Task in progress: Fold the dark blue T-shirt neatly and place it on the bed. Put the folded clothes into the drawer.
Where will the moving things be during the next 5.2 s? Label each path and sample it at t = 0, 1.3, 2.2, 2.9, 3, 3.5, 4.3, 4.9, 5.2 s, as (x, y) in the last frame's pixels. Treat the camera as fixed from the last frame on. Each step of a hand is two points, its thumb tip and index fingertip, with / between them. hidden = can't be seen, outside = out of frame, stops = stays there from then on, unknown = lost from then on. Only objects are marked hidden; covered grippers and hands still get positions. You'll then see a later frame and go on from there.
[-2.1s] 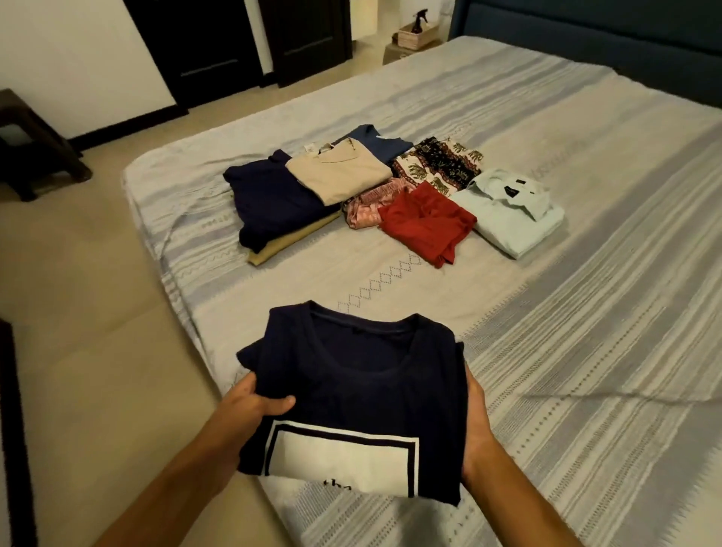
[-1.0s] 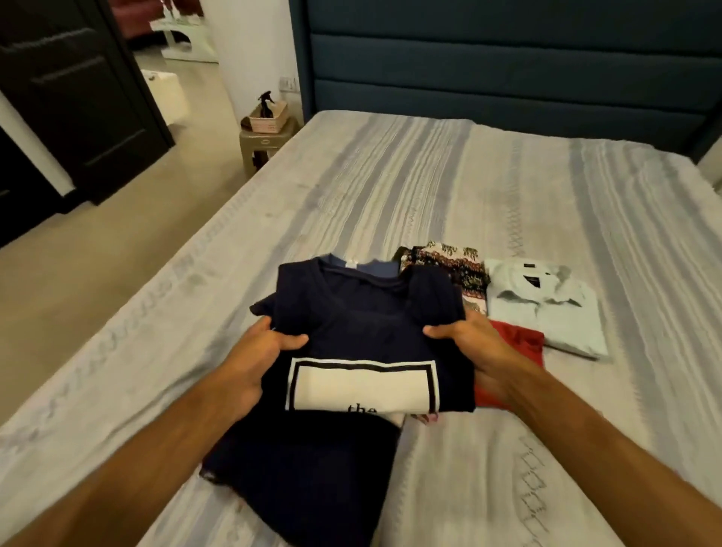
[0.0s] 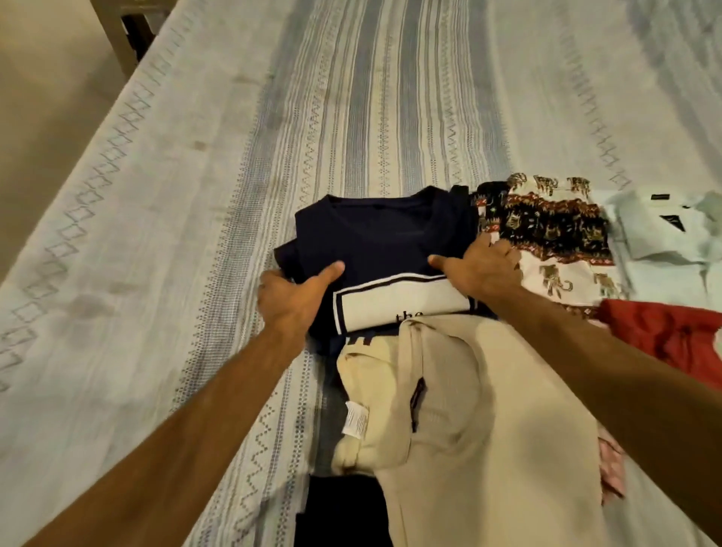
navy T-shirt with white print: (381, 265) outside outside outside outside outside outside outside outside
slate blue T-shirt: (344, 342) outside outside outside outside outside outside outside outside
right hand: (433, 258)/(486, 245) outside unknown

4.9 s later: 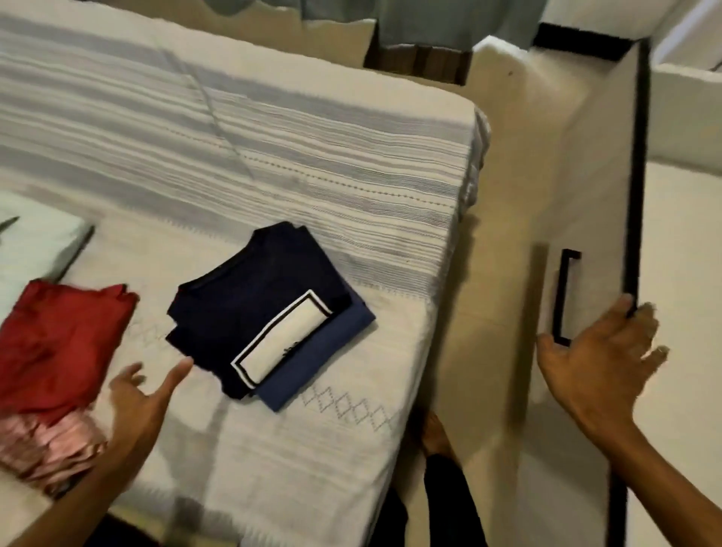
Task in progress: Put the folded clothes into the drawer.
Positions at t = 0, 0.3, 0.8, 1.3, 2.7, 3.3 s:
navy T-shirt with white print: (257, 307) (251, 311) (294, 296) outside outside outside
slate blue T-shirt: (318, 352) (313, 362) (348, 378) (646, 290) (683, 268) (659, 267)
wide wooden drawer: (643, 305) (710, 240) stops
left hand: (187, 356)/(160, 366) (220, 347)/(225, 358) (295, 327)/(280, 307) outside outside outside
right hand: (534, 332)/(606, 303) (296, 277)/(350, 267) (355, 295)/(366, 277) outside outside outside

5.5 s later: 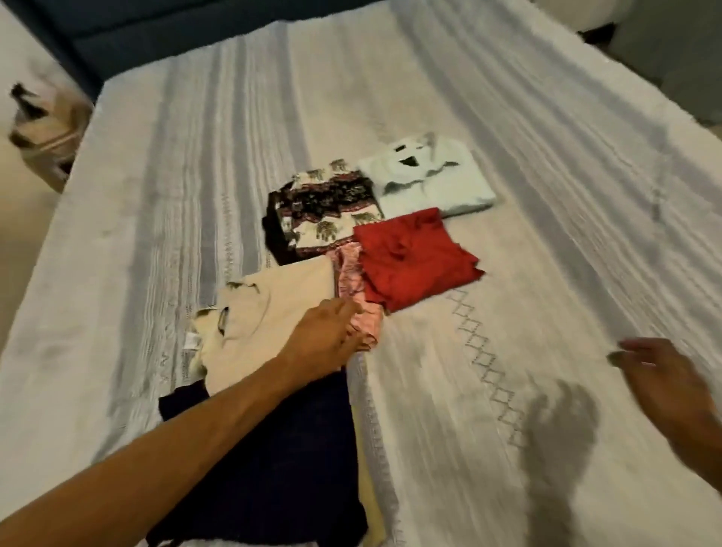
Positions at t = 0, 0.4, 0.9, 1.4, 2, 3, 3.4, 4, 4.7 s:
pale mint collared shirt: (426, 177) (426, 177) (420, 154) (552, 242) hidden outside outside outside hidden
left hand: (367, 335)/(362, 314) (323, 305)/(307, 270) (322, 306)/(303, 273) (441, 333)/(464, 353) unknown
right hand: (573, 348)/(582, 343) (424, 192)/(430, 208) (419, 147)/(427, 150) (604, 238)/(589, 229) unknown

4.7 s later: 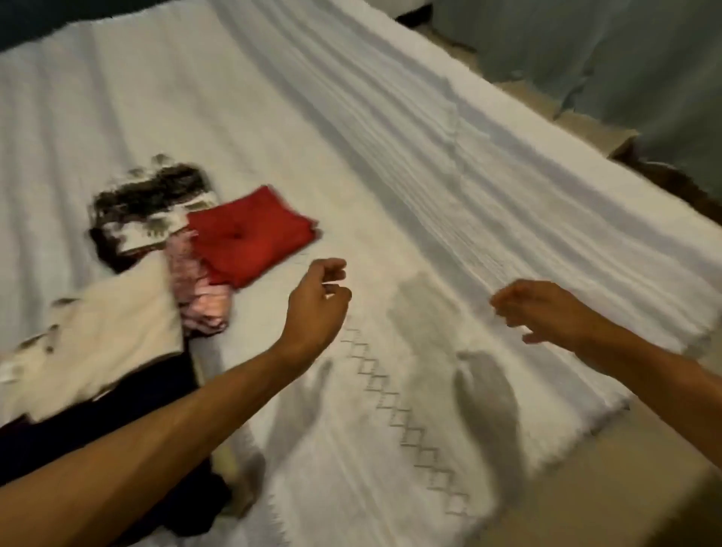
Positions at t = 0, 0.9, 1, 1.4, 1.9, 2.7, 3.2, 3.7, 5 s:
red top: hidden (246, 238) (257, 243) (338, 294) (332, 303) (342, 297) stops
beige T-shirt: (102, 338) (102, 338) (102, 338) (102, 338) (102, 338) (122, 339) (194, 318) (270, 295) (330, 297)
pale yellow T-shirt: (1, 370) (1, 370) (1, 370) (1, 370) (1, 370) (1, 370) (1, 370) (1, 370) (59, 341)
left hand: (331, 298)/(334, 270) (167, 257)/(171, 259) (170, 262)/(170, 261) (192, 297)/(183, 280) (156, 357)/(128, 323) (101, 392)/(95, 325) unknown
right hand: (487, 302)/(482, 306) (244, 235)/(269, 228) (262, 244)/(283, 234) (349, 315)/(374, 311) (358, 334)/(376, 315) (89, 276)/(97, 302) unknown

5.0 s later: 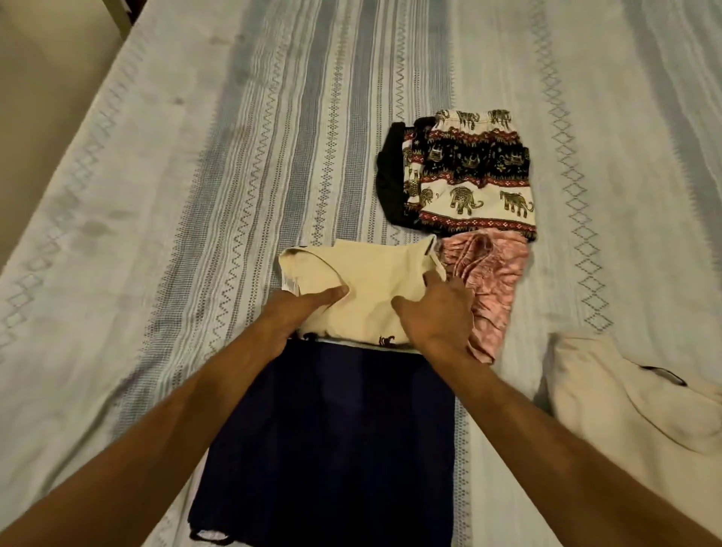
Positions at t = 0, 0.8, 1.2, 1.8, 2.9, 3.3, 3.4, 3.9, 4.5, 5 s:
red top: (670, 453) (670, 453) (684, 495) outside hidden hidden hidden outside hidden hidden
beige T-shirt: (643, 423) (643, 423) (611, 426) (562, 431) outside hidden hidden hidden hidden hidden
pale yellow T-shirt: (361, 291) (498, 239) (616, 361) (713, 461) outside hidden hidden hidden hidden hidden
left hand: (345, 289)/(319, 292) (466, 262)/(479, 226) unknown
right hand: (394, 299)/(426, 276) (562, 369)/(528, 375) unknown

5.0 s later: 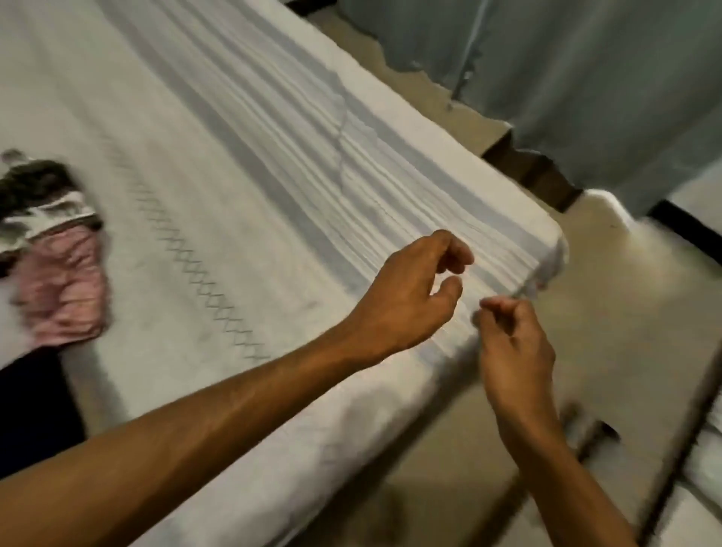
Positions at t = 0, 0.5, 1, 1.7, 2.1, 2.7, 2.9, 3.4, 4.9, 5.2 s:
folded navy and khaki trousers: (36, 412) (36, 412) outside (287, 386) outside outside outside outside hidden hidden
pink patterned shorts: (62, 284) (62, 284) (62, 284) (62, 284) (62, 284) (62, 284) (62, 284) (62, 284) outside (1, 364)
elephant-print shorts: (39, 203) (39, 203) (39, 203) (39, 203) (39, 203) (39, 203) (39, 203) (39, 203) (39, 203) (57, 215)
left hand: (438, 273)/(446, 258) outside outside (245, 407)/(238, 364) outside outside outside (379, 358)/(384, 354) outside outside
right hand: (465, 304)/(463, 298) (49, 347)/(63, 350) outside/(41, 414) (382, 375)/(403, 342) outside (665, 488)/(670, 451) (709, 461)/outside (419, 323)/(416, 326) outside/(26, 256) (15, 252)/(45, 255)

